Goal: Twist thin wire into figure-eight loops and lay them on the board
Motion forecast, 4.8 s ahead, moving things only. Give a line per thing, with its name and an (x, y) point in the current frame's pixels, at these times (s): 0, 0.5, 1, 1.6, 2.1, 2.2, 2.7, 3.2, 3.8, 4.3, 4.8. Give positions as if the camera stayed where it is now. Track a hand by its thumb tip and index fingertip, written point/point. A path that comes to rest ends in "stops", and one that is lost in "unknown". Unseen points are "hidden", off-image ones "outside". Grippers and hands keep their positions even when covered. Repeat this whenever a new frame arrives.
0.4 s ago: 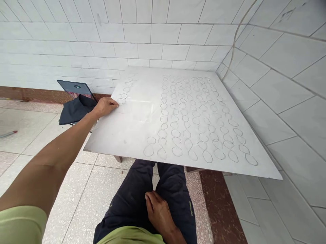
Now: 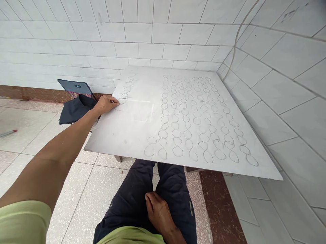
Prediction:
figure-eight wire loop: (150, 146) (150, 146) (150, 145) (148, 166) (154, 171) (154, 170) stops
small metal tool with orange tip: hidden hidden hidden (156, 200) (162, 193) (163, 191) (163, 188) stops
left hand: (119, 104)/(118, 104) (131, 118)/(131, 117) (150, 138)/(148, 139) (148, 155)/(145, 157) (154, 162)/(153, 162) (155, 162)/(153, 162) (154, 161)/(154, 162) (154, 163)/(156, 164) (153, 163)/(156, 164) (156, 179)/(161, 169) (157, 175)/(162, 170)
right hand: (149, 197)/(145, 202) (148, 197)/(145, 199) (150, 199)/(146, 201) (151, 181)/(148, 175) (163, 178)/(154, 186) (165, 178)/(158, 186) (166, 177)/(159, 185) (168, 176)/(162, 185) (168, 176)/(162, 184) (165, 175)/(162, 181) (160, 176)/(156, 177)

